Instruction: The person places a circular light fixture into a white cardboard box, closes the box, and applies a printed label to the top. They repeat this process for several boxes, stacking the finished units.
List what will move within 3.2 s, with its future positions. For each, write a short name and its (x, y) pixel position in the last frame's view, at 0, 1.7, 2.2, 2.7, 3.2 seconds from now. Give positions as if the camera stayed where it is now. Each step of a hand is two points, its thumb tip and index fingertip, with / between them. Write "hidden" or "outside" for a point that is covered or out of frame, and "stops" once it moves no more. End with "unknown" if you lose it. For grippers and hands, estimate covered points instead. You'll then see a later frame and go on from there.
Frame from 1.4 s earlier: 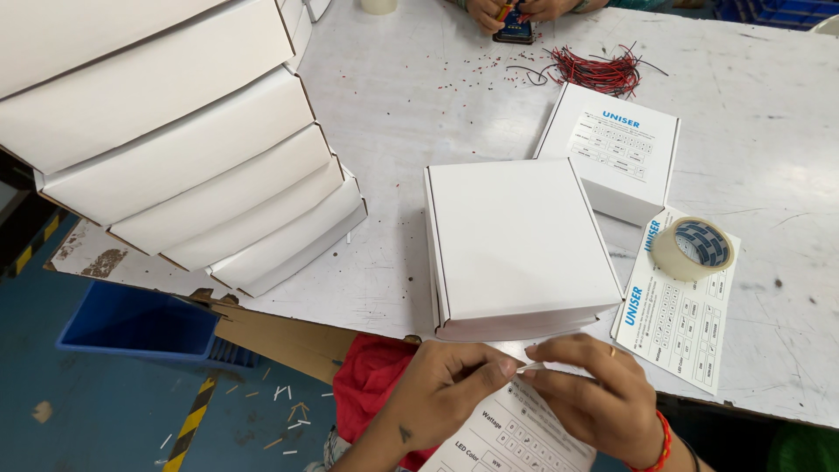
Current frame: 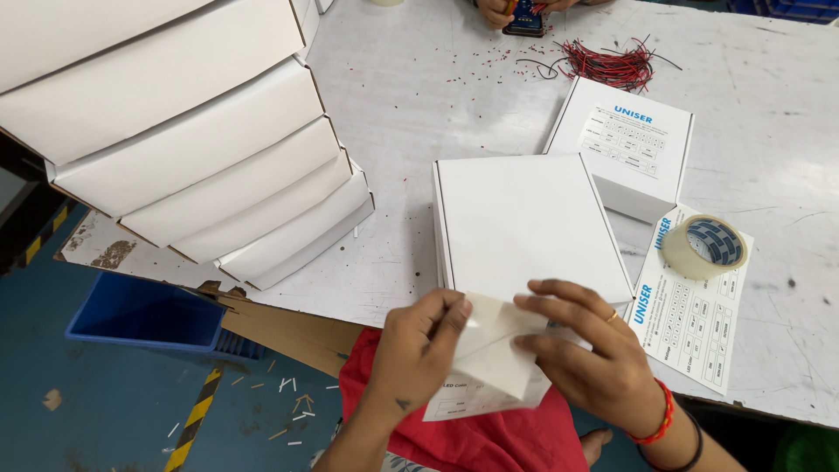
printed UNISER label: (485, 380) hidden (535, 230) stops
glossy label backing sheet: (488, 338) (423, 287) (399, 300) stops
left hand: (465, 304)/(467, 314) (364, 259)/(365, 258) (354, 259)/(356, 262) stops

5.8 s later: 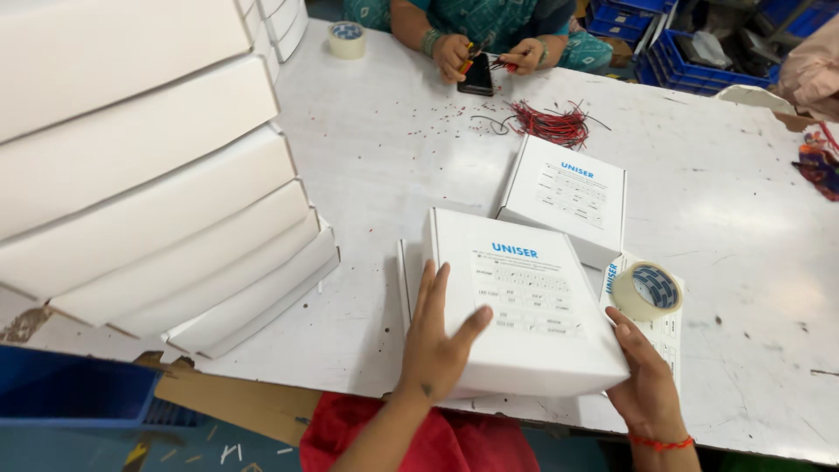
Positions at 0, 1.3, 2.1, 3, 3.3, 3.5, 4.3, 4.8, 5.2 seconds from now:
white cardboard box: (522, 302) (607, 175) (608, 197) stops
white cardboard box: (413, 302) (490, 311) (481, 319) (502, 321) stops
printed UNISER label: (524, 288) (609, 170) (601, 179) stops
glossy label backing sheet: (642, 321) (642, 321) (662, 334) (586, 404) outside outside (500, 445) (357, 378) (358, 378)
printed UNISER label: hidden hidden hidden (548, 345) outside outside outside (536, 350) (493, 302)
left hand: (483, 313)/(442, 273) (481, 308)/(459, 275) (472, 317)/(456, 288) (504, 425)/(508, 413) (516, 444)/(494, 407) (511, 444)/(503, 429) (440, 387)/(445, 401) (300, 332)/(309, 341) (300, 332)/(308, 345)
right hand: (617, 333)/(598, 314) (648, 230)/(659, 226) (619, 390)/(619, 382) outside/(551, 441) outside/(514, 445) (534, 465)/(537, 427) outside (591, 316)/(601, 301) (533, 276)/(534, 264)

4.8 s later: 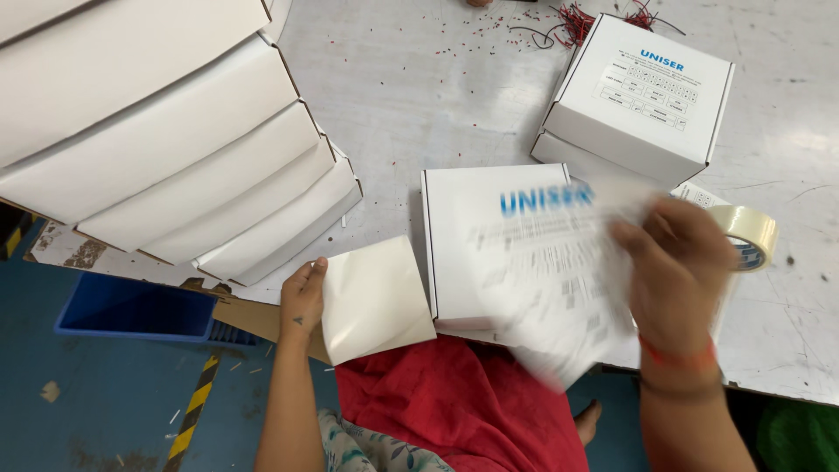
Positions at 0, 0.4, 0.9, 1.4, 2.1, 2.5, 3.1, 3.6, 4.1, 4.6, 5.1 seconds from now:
white cardboard box: (498, 246) (498, 246) (498, 246) (498, 246) (498, 246) (523, 243) (582, 239) (699, 56) (677, 61) stops
white cardboard box: (33, 13) (33, 13) (33, 13) (33, 13) (33, 13) (33, 13) (33, 13) (33, 13) (33, 13) (33, 13) outside
glossy label backing sheet: (376, 299) (378, 301) (378, 300) (380, 299) (376, 300) (401, 324) (414, 333) (444, 295) (441, 289) (490, 259) outside
printed UNISER label: (557, 275) (518, 229) (515, 234) (516, 237) (522, 235) (520, 235) (568, 224) (699, 42) (683, 48) stops
left hand: (324, 258)/(334, 267) (326, 258)/(335, 271) (326, 257)/(336, 269) (329, 257)/(337, 267) (324, 258)/(334, 270) (377, 269)/(399, 262) (374, 269)/(410, 271) (397, 253)/(391, 270) (394, 251)/(393, 261) (174, 151)/(168, 148) outside
right hand: (620, 240)/(635, 224) (562, 202)/(565, 189) (550, 210)/(556, 198) (537, 221)/(558, 202) (441, 250)/(465, 194) (577, 228)/(597, 228) (653, 267)/(651, 234) (757, 78)/(747, 68) (719, 95)/(753, 93) (527, 247)/(511, 231) outside

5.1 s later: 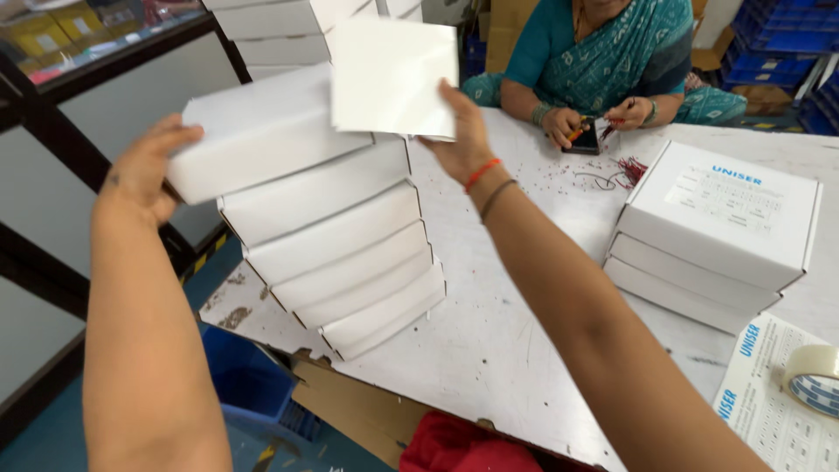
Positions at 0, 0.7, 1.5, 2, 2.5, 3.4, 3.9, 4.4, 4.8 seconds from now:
white cardboard box: (269, 131) (439, 181) (703, 363) (682, 371) (693, 359) (676, 375) stops
white cardboard box: (315, 190) (472, 365) (535, 344) (518, 329) (523, 329) (519, 320) stops
glossy label backing sheet: (395, 76) (571, 240) (796, 439) (771, 454) (754, 433) (678, 392) outside outside outside
left hand: (182, 124)/(186, 122) (406, 280)/(346, 184) (641, 430)/(607, 340) (565, 428)/(546, 337) (658, 416)/(602, 341) (646, 457)/(625, 384) (592, 459)/(593, 449) (591, 438)/(604, 440) (590, 436)/(601, 445)
right hand: (443, 84)/(424, 83) (577, 300)/(610, 277) outside outside (812, 469)/outside outside/(714, 459) (607, 448)/(613, 400) (603, 453)/(607, 432) (603, 457)/(610, 443)

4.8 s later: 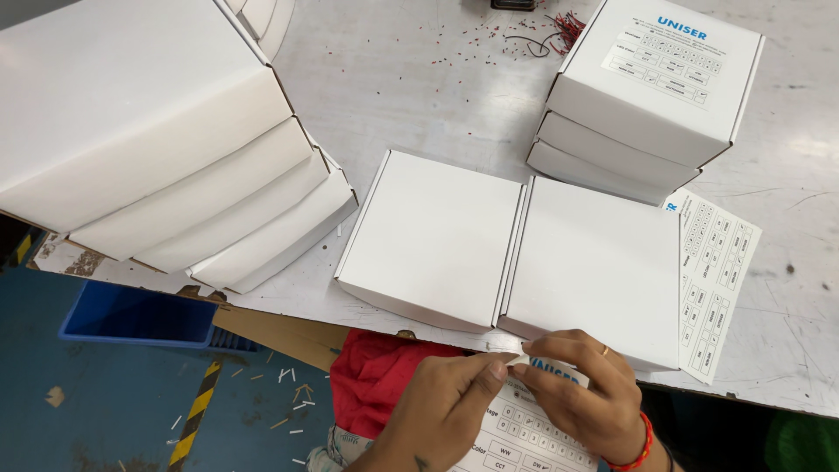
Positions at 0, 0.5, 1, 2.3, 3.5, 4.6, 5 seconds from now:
glossy label backing sheet: (527, 420) (505, 419) (498, 421) (468, 299) (444, 266) stops
printed UNISER label: (535, 422) (507, 432) (499, 435) (512, 398) (602, 263) (600, 256) (599, 253)
left hand: (499, 363)/(513, 364) (500, 356)/(506, 369) (498, 357)/(504, 372) (401, 247)/(407, 254) (396, 218)/(396, 229) stops
right hand: (515, 374)/(521, 364) (509, 382)/(514, 373) (506, 386)/(517, 384) (608, 433)/(599, 414) (609, 224)/(614, 222) (539, 253)/(566, 212) (573, 238)/(622, 204)

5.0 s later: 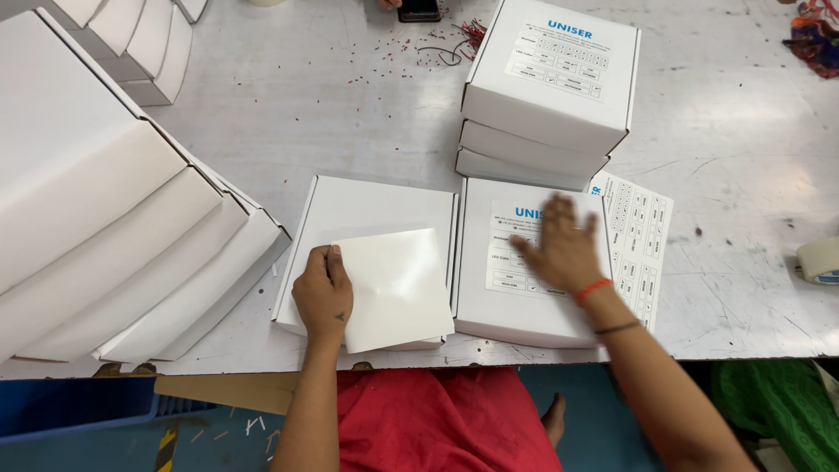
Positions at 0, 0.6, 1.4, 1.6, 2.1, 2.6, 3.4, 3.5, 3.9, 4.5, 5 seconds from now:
white cardboard box: (532, 262) (532, 262) (528, 266) (522, 266) (619, 286) (572, 27) (569, 84) stops
glossy label backing sheet: (393, 288) (471, 378) (500, 330) (495, 336) (471, 337) (457, 328) (384, 416) (374, 444) (460, 469) (478, 407) (478, 401)
printed UNISER label: (560, 56) (560, 56) (560, 56) (560, 56) (560, 56) (581, 8) hidden hidden hidden hidden hidden
printed UNISER label: (535, 249) (540, 257) (525, 253) (519, 252) (605, 271) hidden hidden hidden hidden hidden hidden
sheet of UNISER labels: (636, 249) (636, 249) (636, 249) (636, 249) (636, 249) (636, 249) (609, 259) (611, 272) (610, 280) (613, 286) (611, 277)
left hand: (335, 248)/(339, 259) (439, 285)/(448, 275) (449, 275)/(449, 260) (451, 278)/(453, 279) (406, 270)/(427, 280) (410, 263)/(428, 275) (350, 375)/(345, 368) (349, 376)/(353, 374) (481, 396)/(473, 401) (530, 355)/(521, 317) (530, 348)/(525, 307)
right hand: (509, 239)/(549, 199) (638, 279)/(633, 270) (583, 258)/(576, 272) (597, 266)/(588, 262) (691, 321)/(696, 285) (647, 23)/(639, 24) (567, 339)/(592, 304) (569, 344)/(588, 317) (579, 344)/(574, 318) (550, 326)/(552, 308) (541, 321)/(549, 307)

